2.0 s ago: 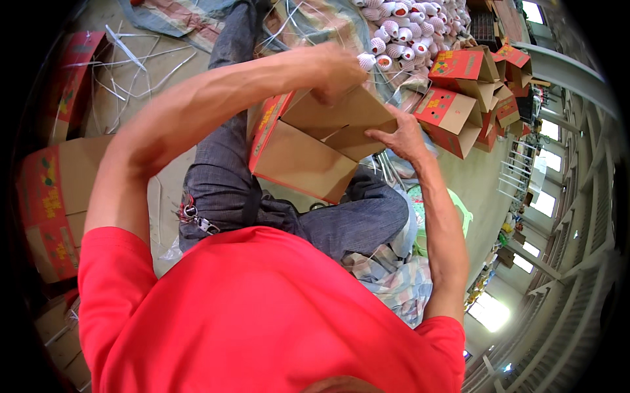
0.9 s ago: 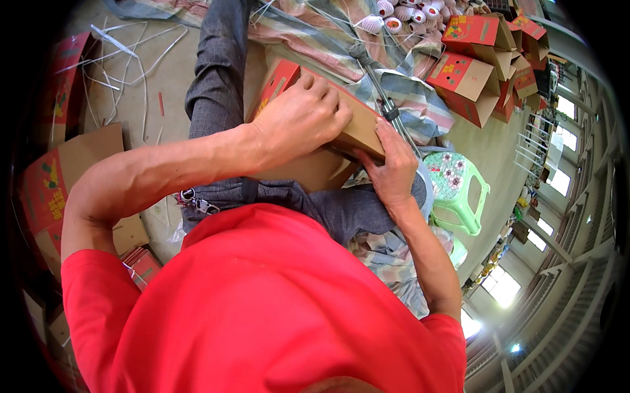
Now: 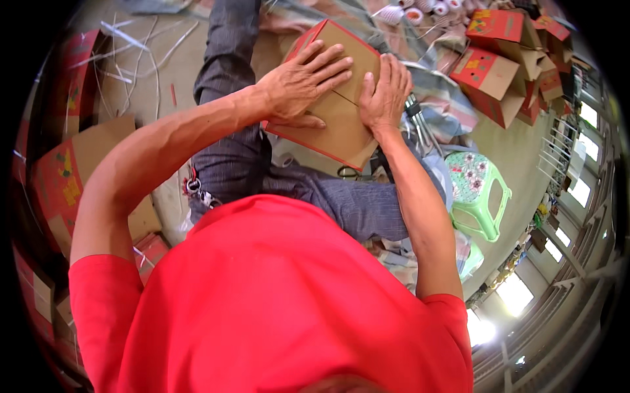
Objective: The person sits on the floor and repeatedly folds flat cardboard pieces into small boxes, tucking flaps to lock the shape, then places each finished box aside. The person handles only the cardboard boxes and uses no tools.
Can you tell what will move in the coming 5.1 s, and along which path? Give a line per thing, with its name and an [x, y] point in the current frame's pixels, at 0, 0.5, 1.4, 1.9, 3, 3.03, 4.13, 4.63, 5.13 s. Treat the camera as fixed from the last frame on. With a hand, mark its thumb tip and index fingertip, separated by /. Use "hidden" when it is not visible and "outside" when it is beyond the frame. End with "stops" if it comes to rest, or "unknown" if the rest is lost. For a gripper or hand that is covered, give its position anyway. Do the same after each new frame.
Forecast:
red and brown cardboard box: [333, 96] [341, 122] [347, 87] [357, 86] hidden hidden hidden hidden hidden
red and brown cardboard box: [79, 177] [79, 177] [79, 177] [79, 177] [79, 177] [79, 177] [75, 224] [75, 237] [88, 244]
left hand: [325, 123]/[350, 79] [298, 89]/[288, 98] [319, 99]/[336, 72] [324, 94]/[340, 70] [586, 129]/[596, 123] [596, 137]/[606, 133] [134, 227]/[123, 238] [131, 246]/[133, 262] [140, 245]/[146, 241]
right hand: [363, 88]/[382, 70] [403, 124]/[417, 114] [381, 120]/[379, 123] [395, 117]/[396, 118] [554, 170]/[550, 164] [552, 163]/[550, 158] [351, 135]/[359, 122] [337, 143]/[344, 129] [332, 162]/[339, 148]

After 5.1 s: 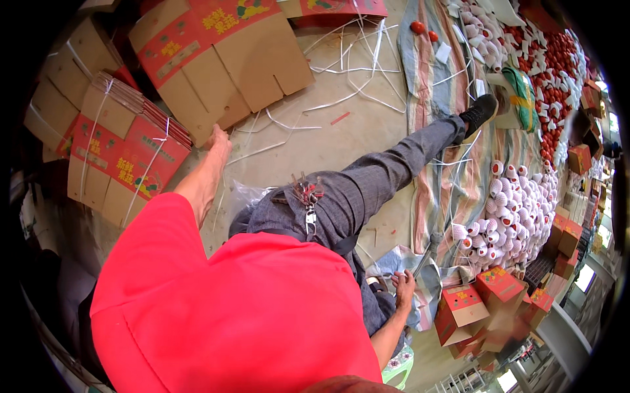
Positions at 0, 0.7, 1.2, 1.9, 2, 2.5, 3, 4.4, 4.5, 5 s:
red and brown cardboard box: [219, 54] [264, 56] [272, 45] [533, 255] [503, 261] [464, 342] [454, 311] [503, 315] [501, 314] [497, 298]
left hand: [220, 122]/[223, 129] [296, 126]/[302, 130] [292, 111]/[286, 115] [493, 214]/[495, 211] [506, 234]/[505, 239] [450, 311]/[446, 321] [496, 308]/[494, 309] [493, 337]/[502, 323] [486, 335]/[495, 322] [469, 311]/[472, 301]
right hand: [403, 272]/[407, 269] [402, 268]/[406, 264] [404, 273]/[408, 267] [453, 275]/[461, 265] [477, 303]/[484, 292] [481, 381]/[490, 367] [499, 355]/[504, 339] [493, 328]/[519, 316] [490, 314]/[520, 302] [472, 299]/[485, 283]

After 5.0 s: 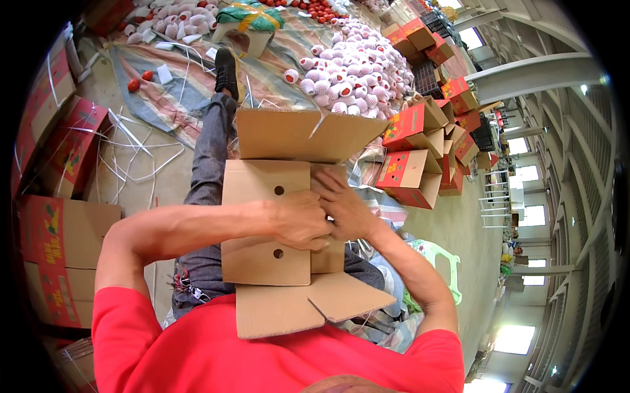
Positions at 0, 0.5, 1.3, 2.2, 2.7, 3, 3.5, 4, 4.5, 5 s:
red and brown cardboard box: [295, 221] [304, 242] [297, 238] [300, 240] [304, 233] [296, 240] [294, 242] [298, 242] [305, 232] [297, 227]
left hand: [322, 244]/[315, 231] [323, 255]/[327, 247] [299, 261]/[297, 252] [286, 284]/[295, 269] [293, 249]/[286, 246] [271, 244]/[266, 227] [262, 252]/[267, 226] [266, 253]/[274, 237] [301, 256]/[295, 243] [298, 238]/[293, 219]
right hand: [323, 222]/[313, 198] [329, 238]/[328, 225] [317, 229]/[319, 222] [314, 234]/[311, 225] [308, 234]/[310, 223] [320, 245]/[329, 235] [320, 266]/[321, 262] [316, 269]/[318, 266] [319, 256]/[323, 251] [335, 250]/[336, 242]

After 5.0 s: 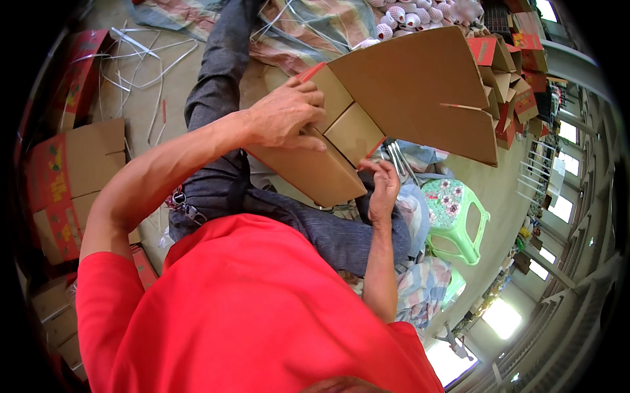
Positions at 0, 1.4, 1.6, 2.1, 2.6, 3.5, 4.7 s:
red and brown cardboard box: [320, 133] [390, 154] [366, 147] [339, 107] [329, 99] [301, 102] [285, 131]
left hand: [316, 151]/[314, 120] [395, 149]/[397, 124] [369, 143]/[369, 131] [354, 68]/[366, 61] [343, 57]/[353, 45] [288, 69]/[303, 51] [291, 89]/[306, 77]
right hand: [369, 172]/[373, 162] [383, 162]/[393, 149] [365, 161]/[373, 148] [345, 145]/[352, 135] [350, 132]/[356, 125] [337, 128]/[346, 120] [343, 125]/[352, 99]

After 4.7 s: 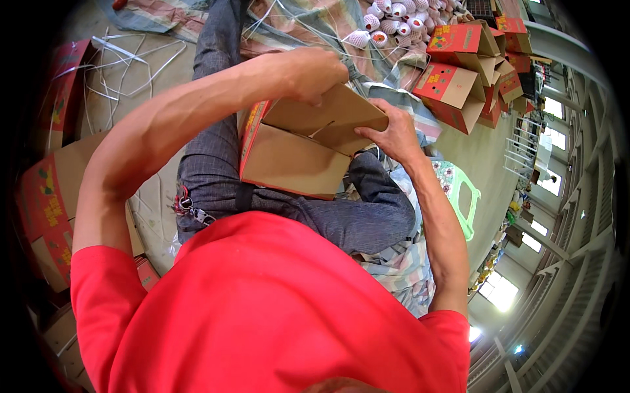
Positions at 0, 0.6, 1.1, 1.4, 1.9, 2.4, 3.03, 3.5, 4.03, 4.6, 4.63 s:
red and brown cardboard box: [307, 138] [314, 155] [320, 151] [320, 151] [321, 131] [328, 122] [317, 124] [311, 142] [335, 130] [318, 107] [319, 105]
left hand: [314, 99]/[327, 86] [331, 127]/[334, 122] [333, 148]/[339, 138] [326, 153]/[339, 137] [297, 160]/[333, 123] [312, 150]/[339, 110] [313, 114]/[309, 69] [264, 101]/[250, 101] [301, 98]/[296, 79] [283, 146]/[285, 137] [290, 136]/[292, 125]
right hand: [359, 130]/[366, 105] [361, 162]/[376, 139] [359, 178]/[376, 157] [356, 182]/[372, 164] [331, 153]/[353, 129] [353, 109]/[368, 98] [353, 110]/[367, 96] [362, 131]/[377, 119] [376, 160]/[374, 153] [346, 142]/[340, 142] [346, 141]/[340, 139]

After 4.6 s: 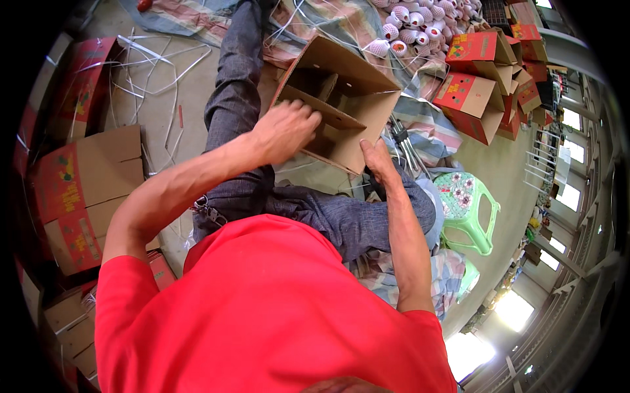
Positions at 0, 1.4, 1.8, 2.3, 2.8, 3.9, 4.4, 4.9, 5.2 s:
red and brown cardboard box: [335, 103] [349, 115] [379, 92] hidden [536, 39] stops
left hand: [306, 130]/[308, 120] [295, 134]/[294, 113] [326, 147]/[332, 143] unknown
right hand: [362, 139]/[357, 139] [385, 144]/[378, 145] [491, 136]/[488, 126] [539, 142]/[534, 138] [489, 108]/[491, 100] [341, 149]/[347, 138] [362, 131]/[365, 122] [360, 135]/[363, 126] [364, 124]/[365, 112]

